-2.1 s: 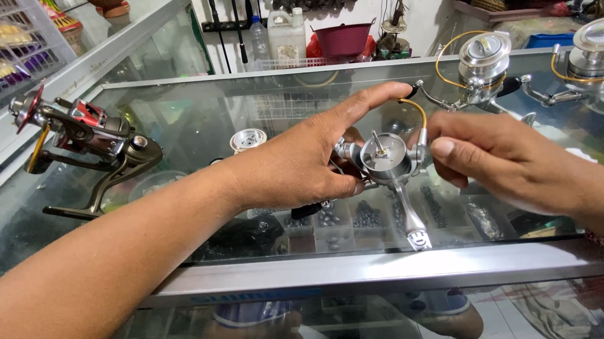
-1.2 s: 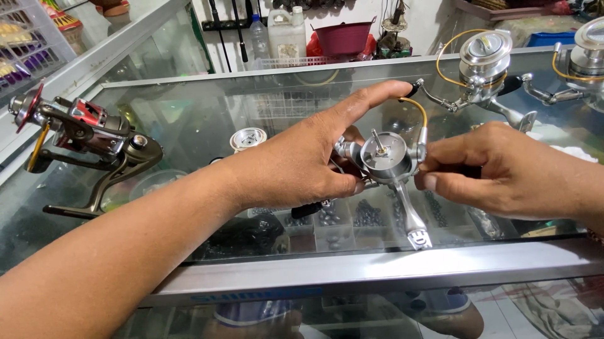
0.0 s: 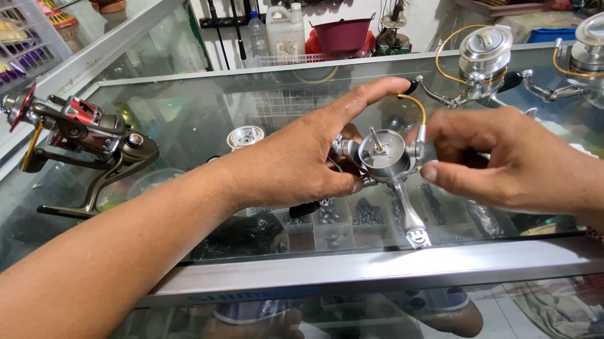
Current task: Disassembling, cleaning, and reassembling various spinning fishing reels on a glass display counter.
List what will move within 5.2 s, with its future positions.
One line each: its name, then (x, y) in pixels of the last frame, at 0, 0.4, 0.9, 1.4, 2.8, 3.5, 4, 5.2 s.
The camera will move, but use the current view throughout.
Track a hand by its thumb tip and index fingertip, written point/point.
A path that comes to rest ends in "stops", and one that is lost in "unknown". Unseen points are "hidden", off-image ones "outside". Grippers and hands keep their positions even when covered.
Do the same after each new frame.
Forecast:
left hand: (360, 188)/(409, 81) (360, 186)/(407, 83) (363, 185)/(409, 82) (363, 187)/(409, 82) (363, 184)/(409, 82) (362, 175)/(410, 85) (360, 176)/(411, 84) (356, 174)/(409, 85)
right hand: (423, 172)/(415, 168) (445, 174)/(420, 185) (417, 188)/(426, 192) (418, 178)/(423, 182) (416, 180)/(425, 175) (416, 178)/(429, 181) (421, 178)/(423, 171) (419, 186)/(426, 185)

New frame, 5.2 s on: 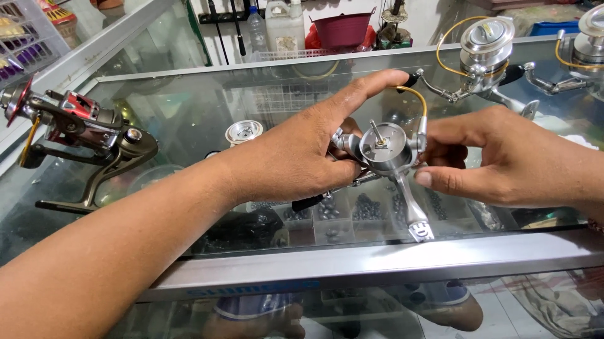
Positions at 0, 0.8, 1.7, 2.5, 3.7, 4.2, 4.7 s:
silver spinning reel with gold bail: (385, 152) (386, 152) (385, 153) (386, 151) (386, 150) (384, 153) (398, 119)
left hand: (354, 167)/(408, 76) (358, 169)/(409, 76) (358, 167)/(409, 76) (365, 166)/(407, 74) (359, 167)/(384, 31) (287, 204)/(290, 191) (261, 164)/(280, 169)
right hand: (417, 180)/(425, 179) (420, 168)/(422, 166) (422, 166)/(431, 167) (420, 172)/(428, 167) (421, 172)/(441, 169) (455, 159)/(467, 162) (413, 188)/(418, 180)

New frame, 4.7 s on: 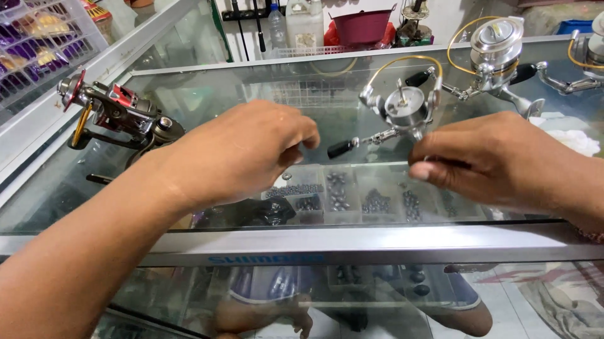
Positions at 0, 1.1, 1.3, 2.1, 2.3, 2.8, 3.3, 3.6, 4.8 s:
silver and gold reel spool: (264, 121) (264, 121) (264, 121) (264, 121) (264, 121) (270, 135) (271, 124) stops
left hand: (279, 150)/(296, 156) (252, 170)/(274, 190) (277, 169)/(288, 180) (282, 171)/(296, 176) (275, 142)/(292, 140) (271, 137)/(290, 119) (277, 152)/(282, 175) (259, 171)/(284, 188) (246, 176)/(279, 189)
right hand: (417, 176)/(424, 170) (435, 149)/(426, 146) (437, 164)/(427, 158) (432, 198)/(423, 190) (432, 197)/(425, 190) (432, 197)/(424, 188) (431, 200)/(422, 188) stops

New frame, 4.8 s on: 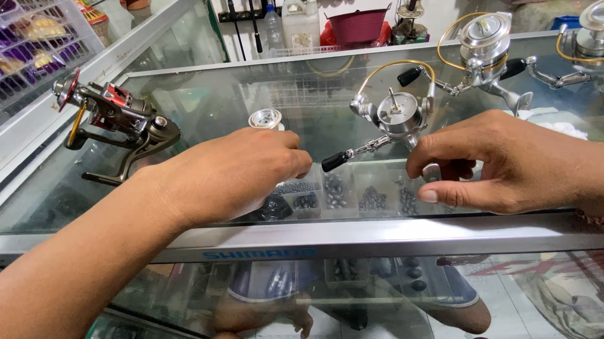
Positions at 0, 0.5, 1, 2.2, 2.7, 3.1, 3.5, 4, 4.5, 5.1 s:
silver spinning reel with gold bail: (399, 117) (399, 116) (397, 120) (394, 122) (389, 122) stops
small metal washer: hidden hidden hidden hidden (368, 82) (377, 92) hidden hidden hidden hidden
left hand: (242, 173)/(275, 185) (244, 171)/(271, 189) (245, 177)/(273, 188) (259, 166)/(282, 173) (357, 75)/(371, 80) (373, 81)/(386, 86) (349, 92)/(384, 98) (345, 97)/(368, 116) (369, 101)/(371, 117) (365, 93)/(384, 97)
right hand: (425, 196)/(416, 183) (427, 197)/(417, 184) (426, 196)/(420, 188) (425, 199)/(420, 190) (416, 195)/(409, 192) stops

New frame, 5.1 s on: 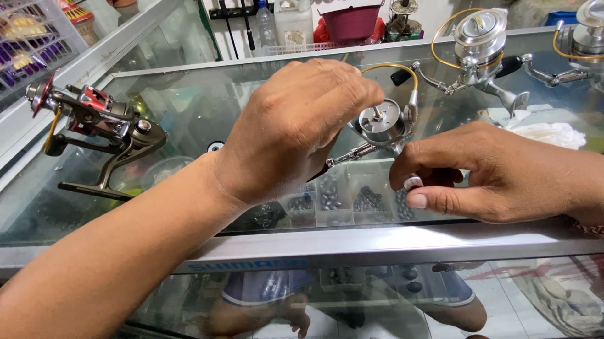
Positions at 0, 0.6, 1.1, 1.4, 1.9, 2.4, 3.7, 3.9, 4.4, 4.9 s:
small red washer: hidden hidden hidden hidden hidden hidden (349, 92) (367, 92) hidden hidden
left hand: (356, 96)/(377, 100) (363, 99)/(400, 101) (211, 140)/(222, 151) (195, 158)/(243, 160) (199, 164)/(221, 174) (204, 170)/(233, 175) (339, 73)/(354, 82) (357, 74)/(374, 76) (357, 81)/(387, 79) (369, 88)/(387, 95)

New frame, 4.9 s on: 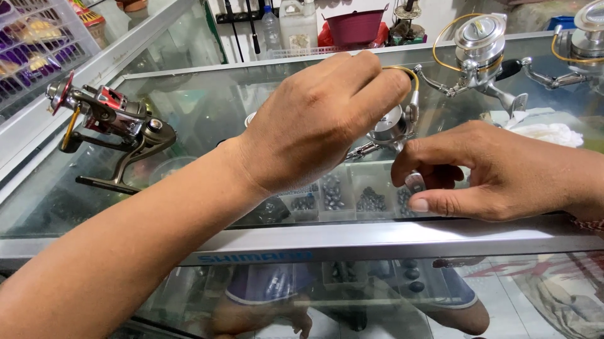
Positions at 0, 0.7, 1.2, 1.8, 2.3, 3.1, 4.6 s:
silver and gold reel spool: (262, 133) (262, 133) (262, 133) (262, 133) (262, 133) (301, 78) (377, 97)
left hand: (370, 88)/(387, 95) (361, 97)/(377, 79) (364, 105)/(371, 110) (278, 100)/(286, 91) (234, 140)/(238, 109) (315, 82)/(319, 66) (400, 106)/(392, 74)

